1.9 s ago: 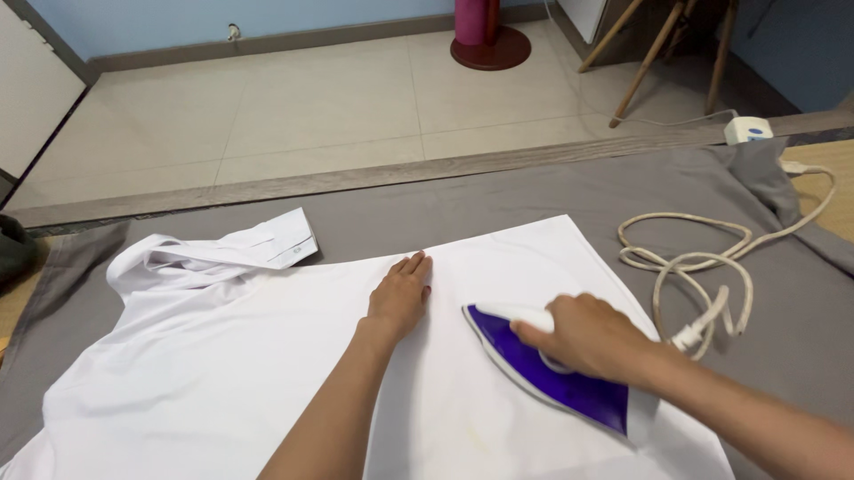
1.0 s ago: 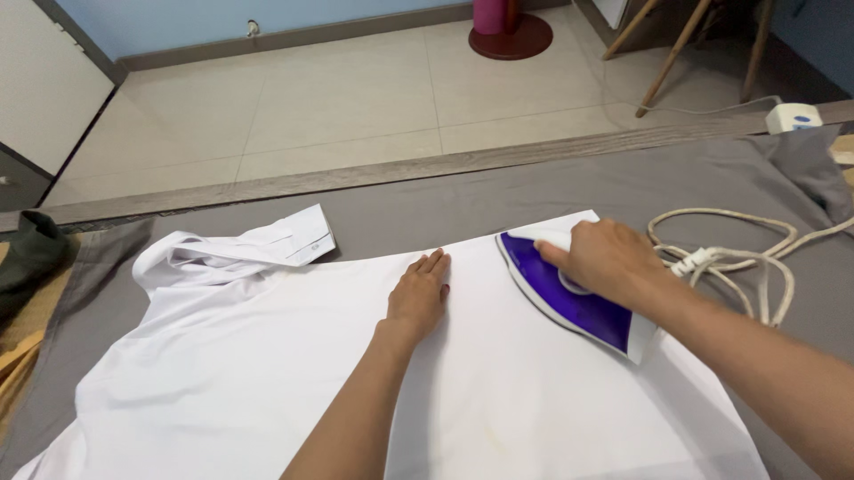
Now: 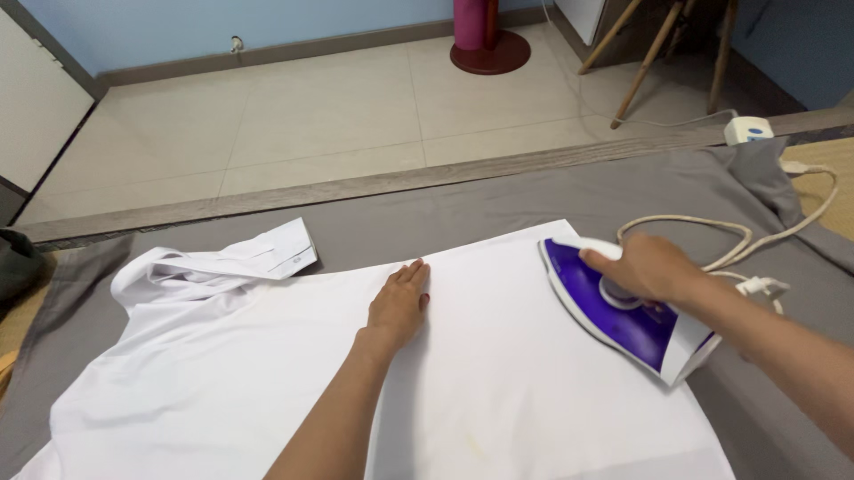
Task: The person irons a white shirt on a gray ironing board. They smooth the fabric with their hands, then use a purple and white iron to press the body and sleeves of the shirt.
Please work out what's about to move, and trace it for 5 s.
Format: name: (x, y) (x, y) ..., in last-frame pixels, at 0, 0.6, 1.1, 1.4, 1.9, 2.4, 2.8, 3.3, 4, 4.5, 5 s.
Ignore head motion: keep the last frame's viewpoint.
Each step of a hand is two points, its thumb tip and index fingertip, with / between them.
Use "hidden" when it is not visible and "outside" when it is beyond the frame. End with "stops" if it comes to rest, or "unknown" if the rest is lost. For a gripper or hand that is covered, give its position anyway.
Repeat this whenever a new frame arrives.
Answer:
purple and white iron: (627, 309) (637, 401) (677, 361) (652, 331) (570, 281) (580, 273) (638, 289) (733, 331) (718, 242) (740, 275) (719, 282)
left hand: (422, 297)/(423, 265) (407, 300)/(416, 265) (413, 299)/(418, 270) (416, 301)/(419, 271) (418, 299)/(423, 270) (415, 300)/(419, 271) (414, 305)/(418, 276) (408, 317)/(414, 291) (407, 323)/(412, 302) (375, 341)/(384, 321) (262, 391)/(267, 359)
right hand: (580, 254)/(630, 276) (593, 353)/(647, 374) (636, 313)/(704, 353) (610, 283)/(668, 314) (529, 243)/(578, 261) (539, 228)/(580, 250) (599, 238)/(640, 259) (695, 273)/(741, 298) (768, 250)/(750, 245) (732, 335)/(743, 326) (683, 370)/(700, 351)

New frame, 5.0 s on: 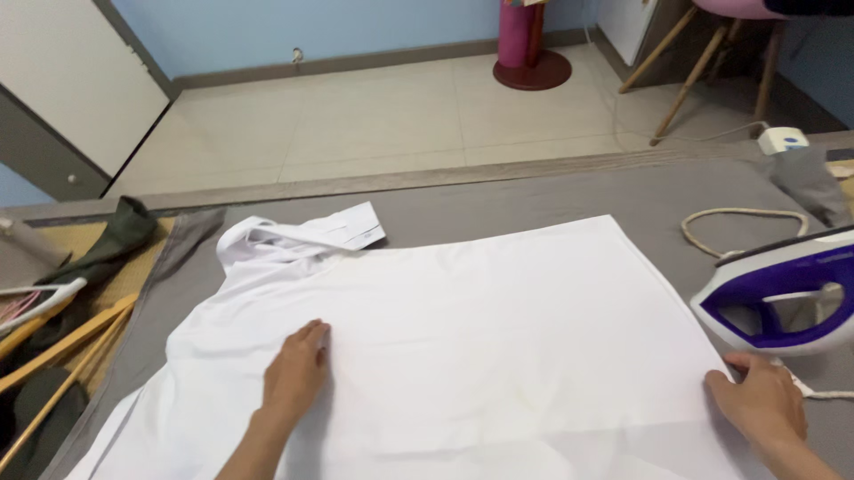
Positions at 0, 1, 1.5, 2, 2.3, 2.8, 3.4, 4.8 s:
white shirt: (434, 360) (404, 358) (400, 353) (412, 379) (422, 412) (433, 475) outside (303, 400)
left hand: (319, 354)/(324, 327) (173, 348)/(172, 341) (172, 338)/(156, 352) (146, 365)/(132, 377) (129, 401)/(113, 412) (112, 456)/(97, 464) (212, 450)/(194, 413) (287, 370)/(278, 339)
right hand: (715, 380)/(734, 364) (714, 338)/(719, 361) (724, 342)/(723, 366) (745, 357)/(744, 384) (770, 379)/(768, 400) (787, 413)/(792, 438) (724, 429)/(713, 395) (341, 322)/(331, 301)

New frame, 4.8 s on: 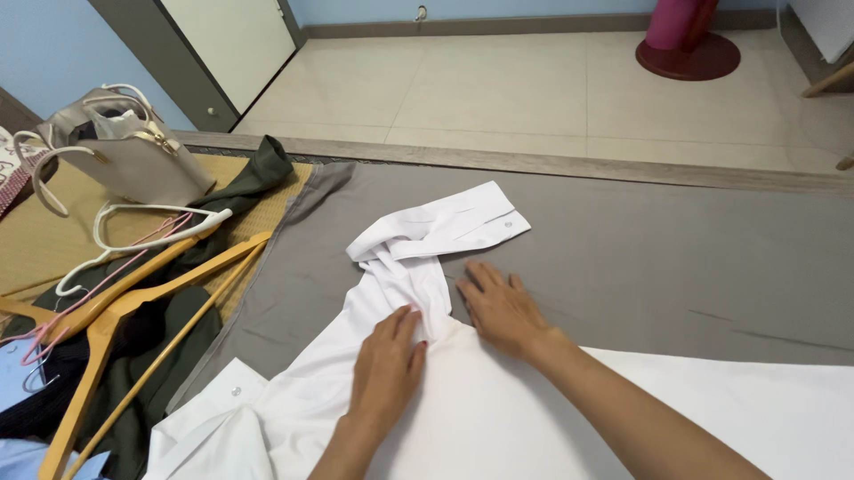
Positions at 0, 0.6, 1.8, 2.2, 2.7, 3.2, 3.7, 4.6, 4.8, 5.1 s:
white shirt: (474, 393) (475, 391) (563, 405) (565, 415) (540, 429) (543, 431) (529, 427) (528, 420) stops
left hand: (421, 345)/(415, 312) (467, 346)/(477, 339) outside (491, 404)/(499, 400) (424, 376)/(419, 358) (391, 373)/(379, 380) (373, 352)/(366, 356) (422, 371)/(411, 324) (497, 427)/(491, 366) outside/(560, 461)
right hand: (474, 307)/(463, 283) (546, 282)/(528, 243) (774, 346)/(762, 317) (748, 301)/(740, 297) (702, 282)/(685, 247) (708, 252)/(696, 246) (711, 222)/(723, 215) (692, 239)/(698, 224) (728, 255)/(734, 239) (781, 275)/(807, 270)

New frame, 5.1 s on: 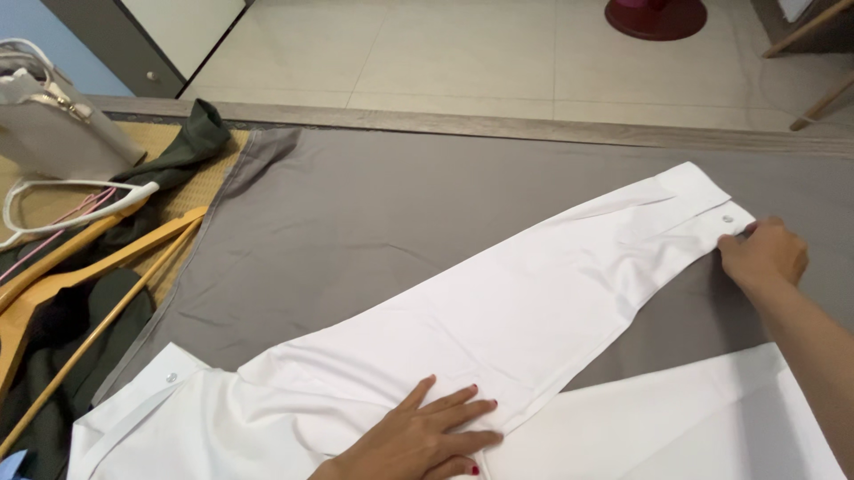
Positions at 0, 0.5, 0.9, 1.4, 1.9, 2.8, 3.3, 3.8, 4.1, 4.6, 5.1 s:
purple and white iron: outside outside outside outside outside outside (702, 278) (508, 342) (460, 370) (442, 368) (411, 363)
white shirt: (480, 387) (486, 390) (496, 396) (496, 396) (496, 396) (496, 396) (496, 396) (496, 396) (496, 396) (442, 430) (432, 425)
left hand: (475, 467)/(491, 442) (480, 469)/(477, 465) (524, 459)/(533, 405) (628, 430)/(622, 357) (721, 412)/(694, 345) outside (756, 360)/(746, 349) (378, 377)/(381, 371) (303, 404)/(303, 381) (289, 433)/(272, 386) (296, 456)/(301, 437)
right hand: (724, 239)/(750, 233) (722, 244)/(721, 235) (728, 249)/(743, 235) (841, 322)/outside outside outside (801, 304)/(796, 290) (488, 338)/(498, 306) (407, 373)/(427, 350) (373, 369)/(403, 348) (332, 362)/(364, 340)

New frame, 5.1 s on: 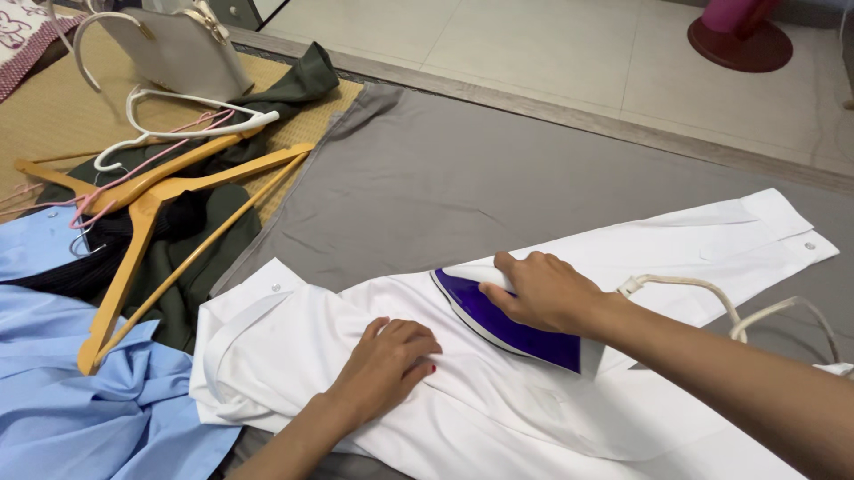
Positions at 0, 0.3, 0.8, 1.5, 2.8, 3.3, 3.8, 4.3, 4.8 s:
purple and white iron: (518, 316) (584, 340) (620, 361) (499, 323) (509, 329) (501, 321) (612, 315) (529, 282) (599, 307)
left hand: (430, 367)/(433, 352) (423, 358)/(424, 356) (408, 305)/(398, 273) (371, 286)/(363, 292) (367, 283)/(362, 290) (404, 275)/(403, 273) (444, 264)/(437, 271) (423, 263)/(413, 273) (416, 261)/(404, 274)
right hand: (488, 288)/(510, 278) (551, 316)/(567, 302) (584, 349)/(597, 336) (463, 304)/(487, 287) (473, 314)/(495, 294) (466, 302)/(488, 281) (580, 292)/(598, 283) (495, 262)/(521, 256) (566, 290)/(598, 290)

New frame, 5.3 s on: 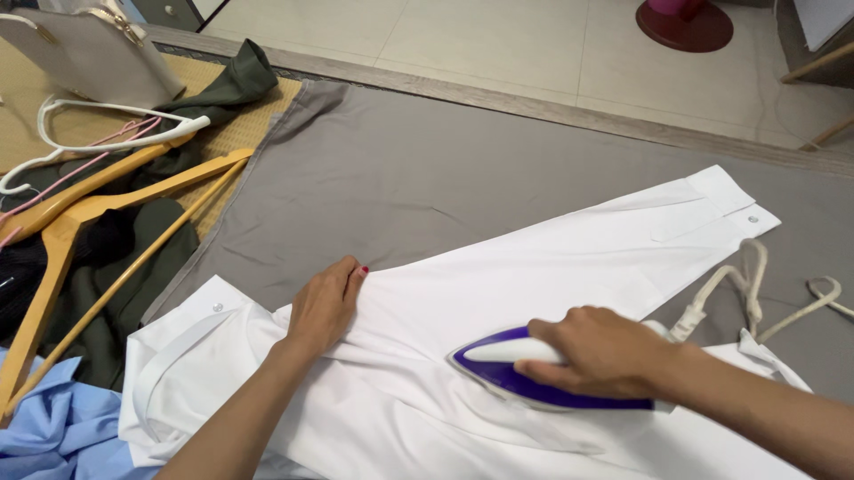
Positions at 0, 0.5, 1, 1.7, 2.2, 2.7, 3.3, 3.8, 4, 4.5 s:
purple and white iron: (558, 367) (622, 392) (522, 359) (630, 357) (556, 328) (494, 301) (582, 292) (608, 301) (619, 326) (576, 353)
white shirt: (447, 380) (452, 379) (447, 382) (462, 377) (467, 382) (475, 379) (468, 375) stops
left hand: (361, 267)/(352, 282) (361, 265)/(353, 281) (362, 267)/(353, 283) (406, 261)/(394, 272) (399, 266)/(386, 278) (382, 270)/(369, 283) (378, 266)/(365, 278) (387, 261)/(375, 275) (403, 253)/(390, 268) (412, 254)/(398, 265)
right hand: (520, 364)/(557, 357) (592, 390)/(618, 377) (479, 350)/(512, 331) (594, 331)/(619, 326) (522, 305)/(553, 297) (456, 276)/(491, 269) (550, 255)/(581, 257) (580, 262)/(610, 263) (582, 292)/(613, 300) (534, 340)/(573, 335)

